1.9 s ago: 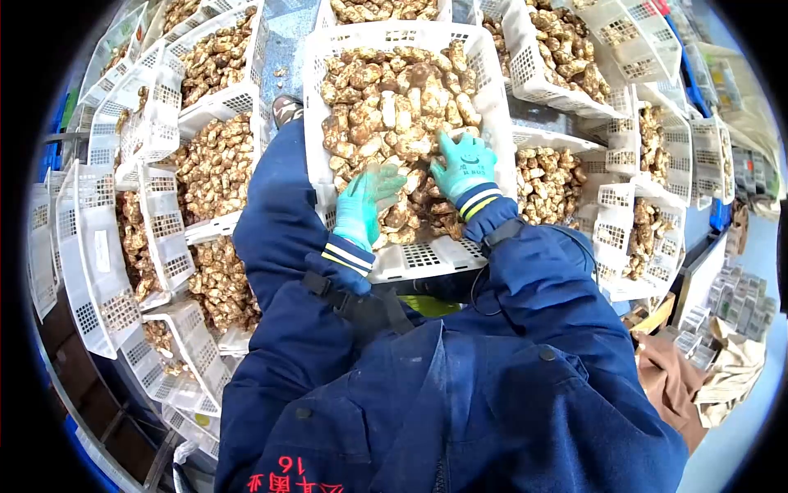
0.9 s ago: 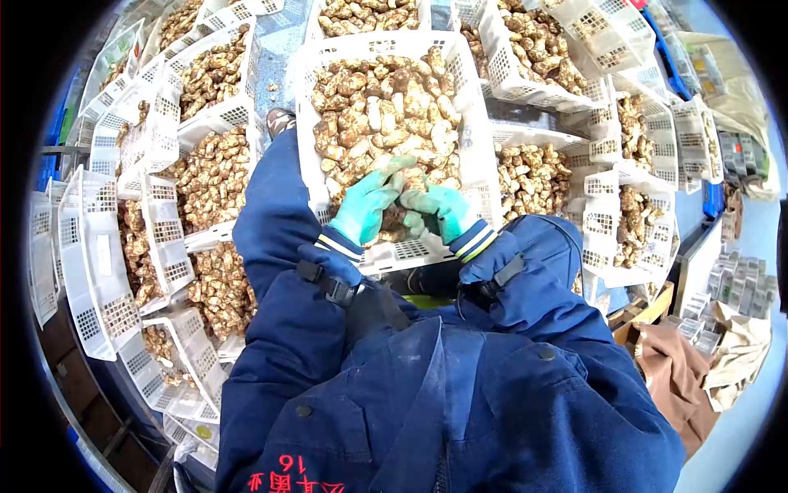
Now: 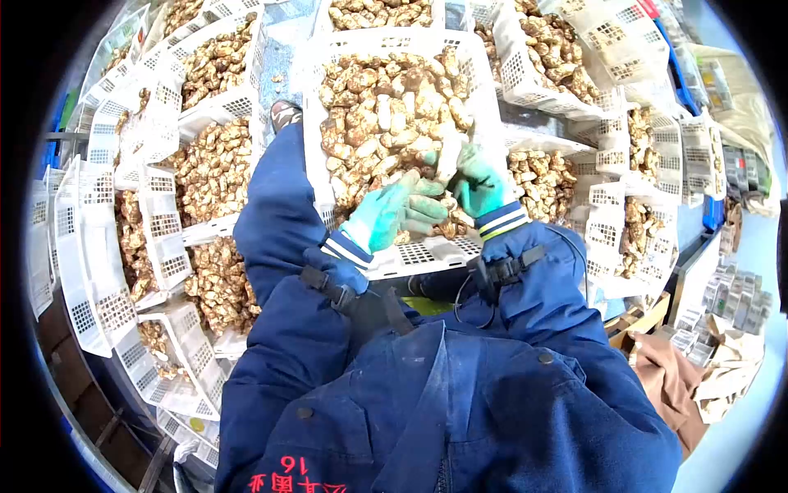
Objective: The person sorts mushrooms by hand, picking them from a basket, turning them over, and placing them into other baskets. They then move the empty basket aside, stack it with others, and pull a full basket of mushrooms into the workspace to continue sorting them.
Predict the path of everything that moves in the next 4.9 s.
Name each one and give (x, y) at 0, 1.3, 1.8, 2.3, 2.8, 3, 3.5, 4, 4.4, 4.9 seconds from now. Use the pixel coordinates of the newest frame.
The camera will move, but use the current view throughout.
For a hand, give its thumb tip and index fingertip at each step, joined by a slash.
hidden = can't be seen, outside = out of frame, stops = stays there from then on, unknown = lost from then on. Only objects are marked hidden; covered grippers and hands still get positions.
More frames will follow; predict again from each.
brown-capped mushroom with pale stem: (449, 157) (372, 183) (377, 178) (379, 188) (363, 183) (362, 181) (382, 190) (353, 182) (356, 181) (373, 187)
left hand: (413, 174)/(438, 194) (397, 179)/(399, 169) (397, 174)/(412, 159) (401, 191)/(405, 177) (385, 177)/(393, 173) (386, 176)/(393, 170) (403, 199)/(409, 180) (376, 177)/(383, 167) (378, 174)/(382, 168) (398, 187)/(408, 155)
right hand: (463, 151)/(448, 132) (440, 112)/(458, 97) (447, 151)/(430, 132) (425, 211)/(429, 203) (423, 168)/(427, 145) (422, 159)/(432, 145) (433, 177)/(419, 158) (537, 162)/(548, 145) (442, 160)/(450, 143) (455, 188)/(421, 191)

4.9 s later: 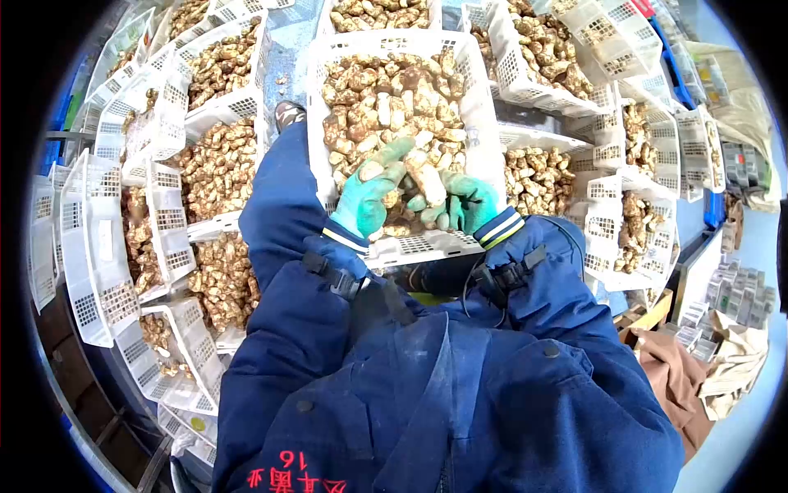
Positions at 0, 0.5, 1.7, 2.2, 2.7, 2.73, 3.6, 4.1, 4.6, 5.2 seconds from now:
brown-capped mushroom with pale stem: (372, 173) (382, 187) (388, 182) (385, 184) (398, 220) (396, 221) (398, 211) (204, 271) (205, 271) hidden
thick-stemmed mushroom: (425, 176) (423, 178) (454, 175) (447, 177) (422, 182) (421, 180) (435, 174) (188, 249) hidden hidden
left hand: (396, 171)/(405, 144) (378, 158)/(396, 151) (363, 152)/(405, 150) (370, 146)/(407, 157) (408, 191)/(415, 175) (409, 192)/(414, 174) (399, 188)/(416, 173) (201, 259)/(194, 241) (172, 266)/(188, 236) (336, 156)/(382, 149)
right hand: (450, 173)/(418, 178) (427, 187)/(419, 186) (477, 149)/(428, 151) (460, 155)/(435, 151) (432, 171)/(407, 153) (431, 172)/(406, 156) (453, 165)/(444, 154) (416, 163)/(395, 157) (391, 191)/(374, 181) (397, 194)/(390, 169)

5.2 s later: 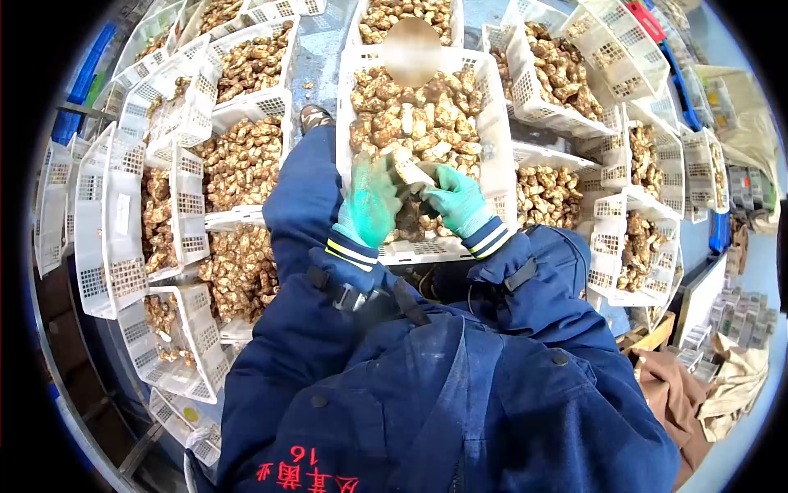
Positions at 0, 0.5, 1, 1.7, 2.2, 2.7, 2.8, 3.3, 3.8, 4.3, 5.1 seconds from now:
large pale mushroom: (410, 170) (421, 174) (463, 139) (707, 263) hidden hidden hidden hidden hidden hidden hidden
left hand: (368, 151)/(408, 150) (389, 180)/(388, 168) (415, 201)/(408, 163) (406, 192)/(407, 179) (393, 185)/(393, 174) (359, 176)/(359, 161) (358, 172)/(360, 159) (389, 208)/(393, 190) (392, 238)/(382, 222) (391, 235)/(384, 223) (401, 176)/(409, 171)
right hand: (418, 192)/(414, 170) (422, 179)/(417, 168) (460, 149)/(459, 143) (703, 270)/(699, 261) (607, 309)/(611, 304) (434, 206)/(434, 176) (413, 199)/(410, 169) (474, 161)/(477, 151) (468, 180)/(471, 179) (406, 180)/(399, 153) (407, 131)/(410, 98)

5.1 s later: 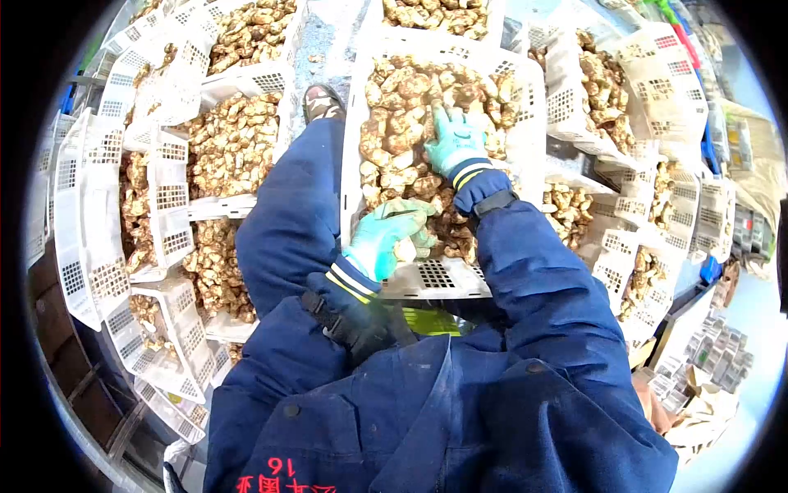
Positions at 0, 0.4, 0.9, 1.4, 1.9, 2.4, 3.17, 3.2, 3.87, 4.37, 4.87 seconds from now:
plump cream mushroom: (404, 250) (402, 244) (410, 255) (407, 251) (400, 243) (403, 232) (400, 237) (401, 240) (429, 298) (411, 305) (437, 318)
slim white-stemmed mushroom: hidden hidden (434, 248) (429, 247) (417, 236) (418, 232) (423, 236) (424, 239) (454, 308) (437, 304) (461, 311)
stout mottled mushroom: hidden hidden hidden hidden hidden (431, 168) (432, 196) (434, 199) (478, 278) (535, 289) (569, 278)
long tan mushroom: hidden hidden hidden hidden hidden hidden (471, 145) (476, 158) (522, 225) (558, 290) (584, 285)
left hand: (422, 216)/(431, 206) (412, 210)/(424, 181) (429, 223)/(448, 213) (426, 219)/(446, 207) (413, 201)/(434, 194) (408, 194)/(419, 179) (402, 188)/(434, 170) (404, 191)/(434, 174) (432, 251)/(476, 253) (403, 245)/(474, 244) (470, 307)/(489, 262)
right hand: (429, 141)/(438, 102) (455, 177)/(449, 146) (417, 155)/(422, 123) (462, 124)/(482, 105) (465, 165)/(466, 146) (449, 180)/(451, 170) (482, 161)/(473, 136) (487, 170)/(475, 143) (470, 300)/(476, 251) (581, 287)/(540, 260) (597, 285)/(583, 258)

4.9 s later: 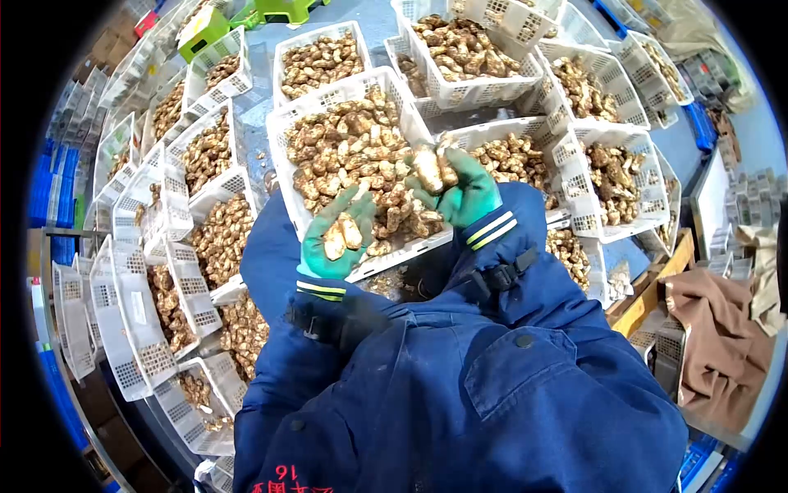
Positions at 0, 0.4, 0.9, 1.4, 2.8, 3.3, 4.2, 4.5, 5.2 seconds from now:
plump cream mushroom: (334, 240) (347, 244) (339, 245) (350, 233) (359, 229) (360, 232) (325, 220) (332, 226) (346, 241)
slim white-stemmed mushroom: (350, 230) (362, 232) (356, 228) (366, 214) (397, 205) (399, 193) hidden hidden hidden
long tan mushroom: (447, 165) (544, 132) (458, 154) hidden hidden hidden hidden hidden hidden
left hand: (343, 218)/(356, 191) (347, 212)/(370, 196) (344, 210)/(360, 182) (374, 232)/(362, 187) (350, 222)/(352, 189) (345, 216)/(362, 202) (309, 203)/(335, 187) (345, 210)/(353, 203) (352, 210)/(361, 205)
right hand: (454, 156)/(429, 148) (545, 130)/(533, 117) (474, 158)/(447, 140) (375, 231)/(368, 187) (412, 183)/(379, 174) (390, 205)/(388, 177) (373, 160)/(381, 147) (375, 164)/(386, 152) (384, 137)/(381, 126)

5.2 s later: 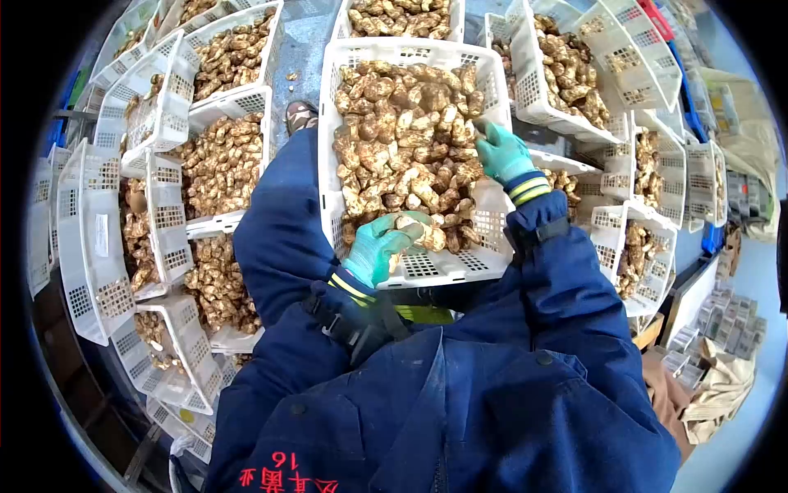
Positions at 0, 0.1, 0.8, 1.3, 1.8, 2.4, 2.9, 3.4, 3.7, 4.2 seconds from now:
plump cream mushroom: (395, 261) (394, 258) (387, 238) (405, 260) (422, 282) (406, 262) (406, 264) (407, 263) (408, 253) (397, 250)
brown and white mushroom: (422, 232) (421, 229) (408, 192) hidden hidden (427, 242) (427, 248) (425, 249) (425, 247) (417, 243)
white-stemmed mushroom: hidden hidden (460, 152) (424, 226) (479, 264) (502, 249) (490, 240) (477, 230) (457, 227) (439, 244)
left hand: (416, 228)/(426, 223) (417, 226)/(424, 215) (389, 206)/(397, 187) (425, 246)/(421, 210) (442, 257)/(454, 229) (400, 223)/(441, 213) (410, 226)/(448, 223) (418, 235)/(434, 207) (420, 244)/(430, 208) (390, 219)/(427, 204)
right hand: (472, 142)/(472, 125) (456, 130)/(456, 107) (486, 159)/(470, 141) (456, 229)/(443, 202) (495, 253)/(478, 239) (521, 249)/(502, 212) (549, 229)/(536, 214) (488, 248)/(474, 219) (455, 246)/(458, 213) (453, 248)/(452, 221)

